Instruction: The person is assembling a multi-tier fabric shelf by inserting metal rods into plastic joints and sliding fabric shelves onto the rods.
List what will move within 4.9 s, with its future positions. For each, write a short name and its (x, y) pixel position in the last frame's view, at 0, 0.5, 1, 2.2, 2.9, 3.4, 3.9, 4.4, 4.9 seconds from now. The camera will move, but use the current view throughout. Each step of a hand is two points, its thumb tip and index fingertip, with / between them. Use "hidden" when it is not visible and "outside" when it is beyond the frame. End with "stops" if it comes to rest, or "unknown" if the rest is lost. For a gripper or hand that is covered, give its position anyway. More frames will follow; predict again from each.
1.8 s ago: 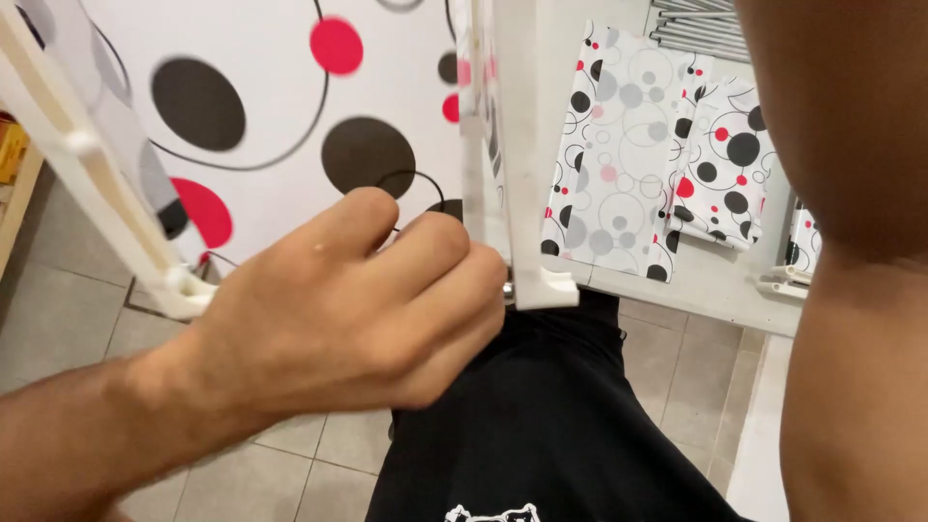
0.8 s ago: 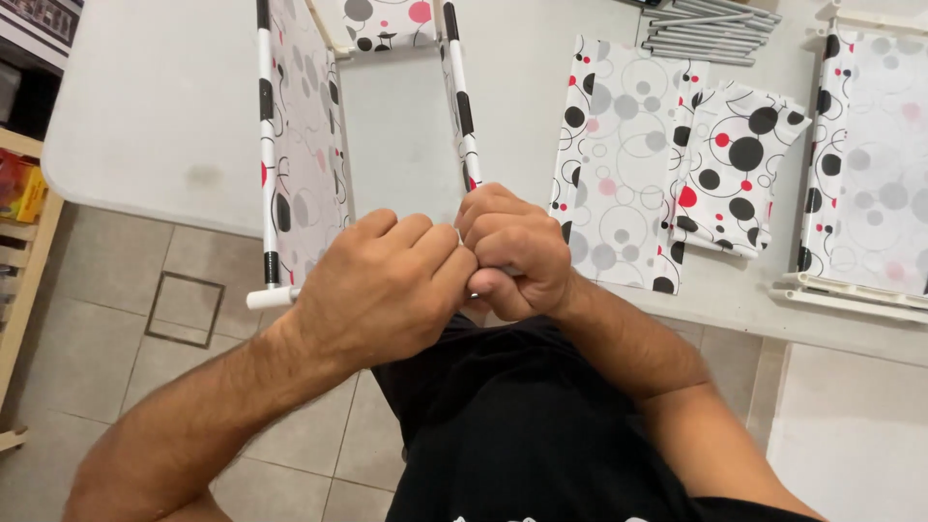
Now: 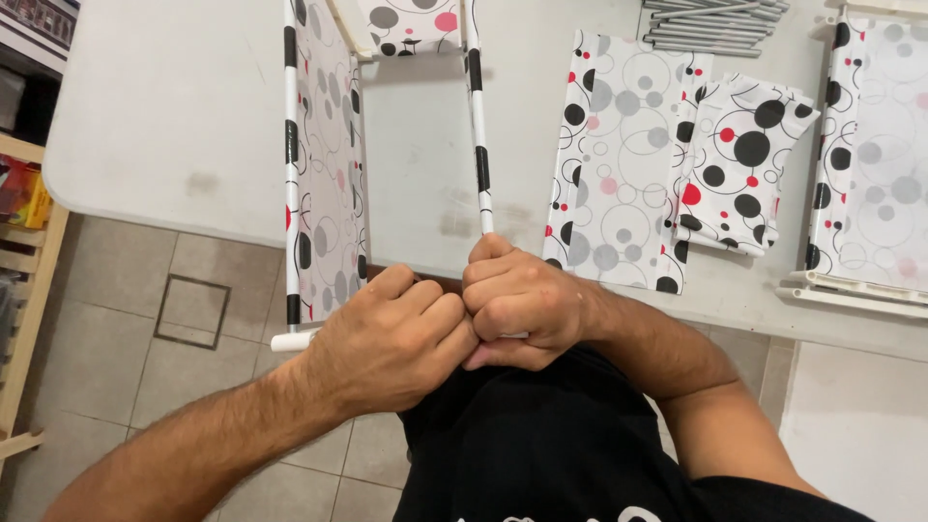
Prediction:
dotted fabric shelf frame: (325, 162) (327, 167) (330, 165) (323, 174) (327, 174) (342, 172) (343, 172) (313, 117) (330, 163)
dotted fabric shelf panel: (480, 145) (476, 146) (479, 151) (469, 148) (480, 142) (493, 146) (495, 145) (482, 104) (495, 130)
left hand: (466, 323)/(438, 342) (470, 334)/(467, 320) (472, 340)/(461, 334) (477, 340)/(438, 346) (483, 349)/(452, 368) (473, 351)/(448, 363) (478, 348)/(446, 354) (473, 298)/(438, 303) (495, 340)/(468, 315)
right hand: (467, 357)/(492, 335) (471, 364)/(498, 347) (474, 366)/(502, 353) (475, 376)/(488, 328) (483, 394)/(512, 346) (484, 384)/(515, 352) (483, 380)/(512, 351) (473, 332)/(481, 296) (483, 347)/(508, 311)

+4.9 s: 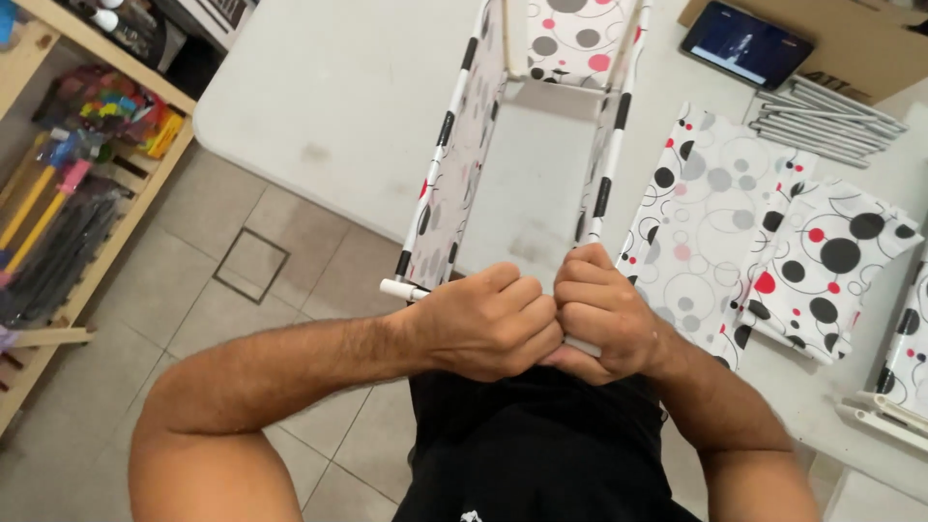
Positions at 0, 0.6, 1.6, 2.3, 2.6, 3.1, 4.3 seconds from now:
dotted fabric shelf frame: (455, 160) (451, 170) (432, 161) (433, 161) (431, 171) (431, 178) (431, 182)
dotted fabric shelf panel: (606, 167) (598, 171) (571, 174) (570, 172) (567, 177) stops
left hand: (556, 350)/(532, 325) (548, 357)/(525, 334) (540, 337)/(524, 316) (544, 343)/(530, 316) (549, 339)/(523, 312) (538, 334)/(517, 321) (536, 333)/(523, 321)
right hand: (541, 356)/(568, 333) (532, 361)/(568, 341) (515, 348)/(538, 307) (516, 357)/(541, 311) (515, 368)/(546, 321) (525, 358)/(556, 337) (536, 354)/(557, 336)

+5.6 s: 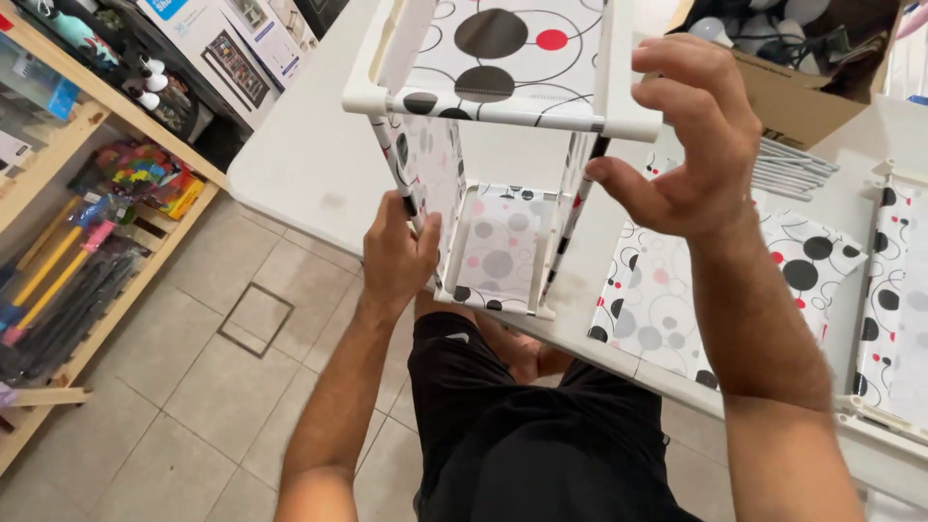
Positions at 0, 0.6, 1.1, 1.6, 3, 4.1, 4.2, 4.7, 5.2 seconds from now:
dotted fabric shelf frame: (432, 196) (411, 101) (405, 116) (414, 119) (426, 169) (425, 216) (426, 219) (436, 213) (421, 132)
dotted fabric shelf panel: (576, 196) (634, 95) (623, 117) (618, 196) (550, 165) (567, 225) (563, 215) (560, 222) (597, 116)
small dotted fabric sleeve: (502, 249) hidden hidden hidden (490, 109) hidden hidden (511, 117) (593, 9)
left hand: (432, 213)/(412, 206) (558, 231)/(529, 264) (576, 339)/(524, 292) (566, 322)/(502, 272) (550, 293)/(497, 288) (501, 334)/(486, 347) (508, 339)/(494, 348) (445, 163)/(417, 158) (432, 143)/(417, 147)
right hand: (594, 166)/(643, 94) (559, 292)/(587, 237) (561, 291)/(602, 282) (711, 271)/(645, 160) (532, 316)/(551, 288) (550, 346)/(532, 336) (547, 358)/(537, 332) (558, 202)/(581, 170) (596, 170)/(630, 132)

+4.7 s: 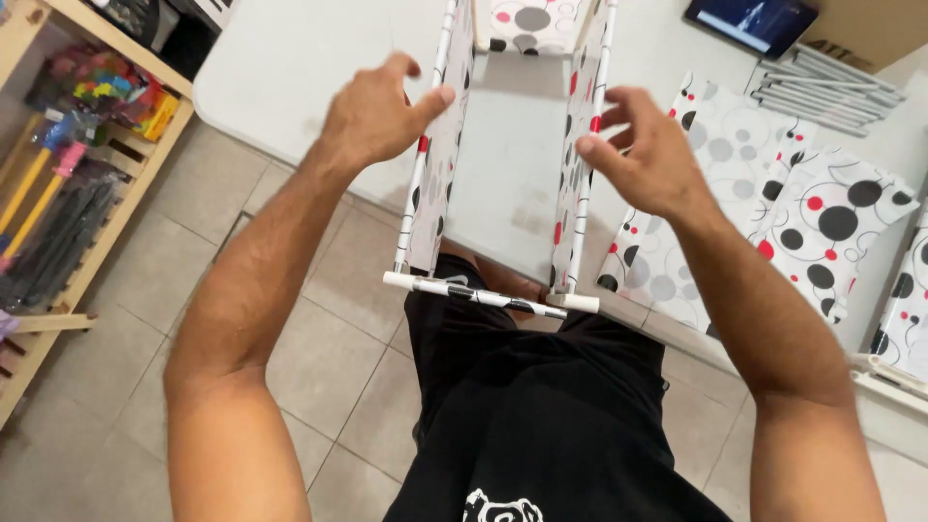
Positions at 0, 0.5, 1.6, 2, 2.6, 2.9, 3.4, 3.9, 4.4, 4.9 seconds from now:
dotted fabric shelf frame: (435, 145) (414, 43) (400, 43) (382, 263) (390, 93) (394, 85) (414, 68) (411, 87) (408, 74) (409, 70)
dotted fabric shelf panel: (580, 160) (643, 23) (695, 61) (630, 198) (544, 82) (541, 78) (561, 72) (566, 96) stops
small dotted fabric sleeve: (529, 22) outside (535, 29) (509, 220) hidden hidden hidden hidden (446, 212) (448, 209)
left hand: (446, 83)/(412, 76) (429, 59)/(410, 64) (354, 96)/(341, 74) (546, 133)/outside (538, 244)/(513, 235) (525, 247)/(508, 240) (510, 244)/(503, 238) (513, 260)/(494, 261) (497, 239)/(485, 261) (490, 233)/(481, 254)
right hand: (580, 135)/(610, 94) (633, 97)/(683, 46) outside (619, 144)/outside (534, 264)/(553, 231) (521, 269)/(543, 245) (523, 263)/(541, 245) (514, 268)/(544, 253) (520, 243)/(552, 245) (517, 235)/(549, 240)

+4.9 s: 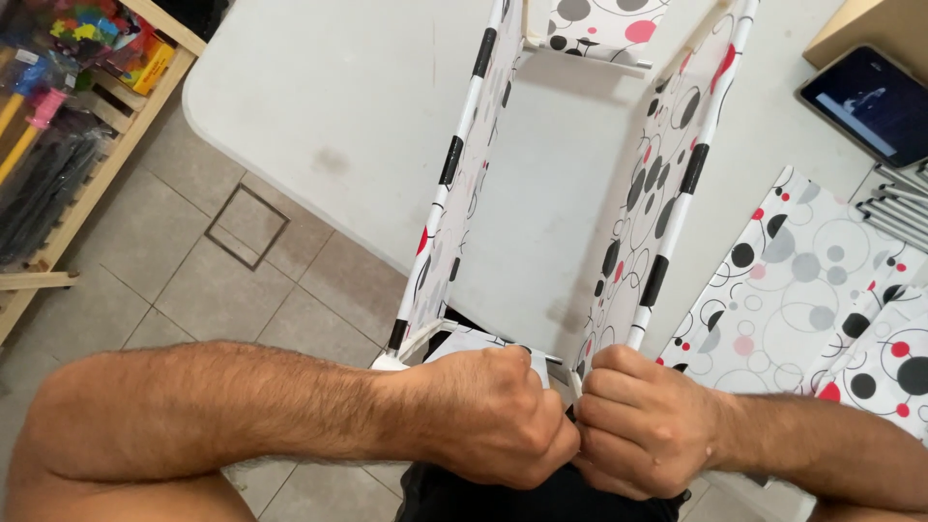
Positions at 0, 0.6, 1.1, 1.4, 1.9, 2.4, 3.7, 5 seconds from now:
dotted fabric shelf frame: (461, 181) (456, 168) (458, 176) (424, 140) (374, 102) (440, 135) (440, 135) (459, 187)
dotted fabric shelf panel: (652, 210) (655, 201) (635, 205) (643, 214) (755, 283) outside outside outside
small dotted fabric sleeve: (486, 348) (486, 340) (499, 385) (466, 352) (408, 239) (398, 235) (398, 235) (773, 340)
metal rod: hidden hidden (523, 439) (501, 384) (430, 261) (434, 275) (434, 275) (525, 304)
metal rod: hidden hidden (510, 352) (482, 325) (433, 259) (455, 275) (455, 275) (517, 313)
left hand: (537, 407)/(522, 431) (532, 395)/(508, 412) (483, 430)/(425, 399) (437, 388)/(386, 364) (390, 263)/(345, 202) (560, 326)/(545, 282) (409, 406)/(387, 373) (431, 274)/(430, 245)
right hand: (578, 450)/(614, 445) (557, 463)/(592, 420) (559, 460)/(605, 436) (607, 473)/(635, 437) outside outside outside (806, 340)/(811, 343)

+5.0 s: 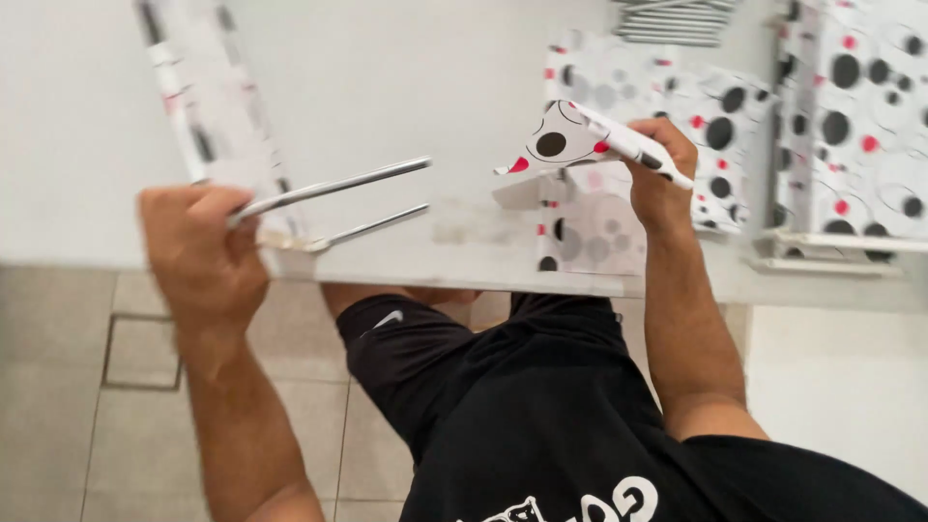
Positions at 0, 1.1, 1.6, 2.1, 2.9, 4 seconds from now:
dotted fabric shelf frame: (218, 109) (334, 94) (333, 122) (345, 120) (357, 108) (300, 137)
small dotted fabric sleeve: (580, 141) (737, 132) stops
metal rod: (336, 186) (490, 175) (527, 253) (547, 245) (574, 211) hidden
metal rod: (377, 226) (476, 219) (476, 269) (485, 267) (500, 247) (468, 235)
left hand: (257, 212)/(247, 192) (410, 243)/(371, 219) (490, 289)/(444, 275) (499, 287)/(454, 279) (494, 273)/(450, 267) (436, 258)/(400, 259)
right hand: (615, 136)/(619, 137) (614, 184)/(632, 129) (492, 257)/(529, 241) (504, 264)/(532, 229) (551, 222)/(564, 198) (509, 229)/(499, 204)

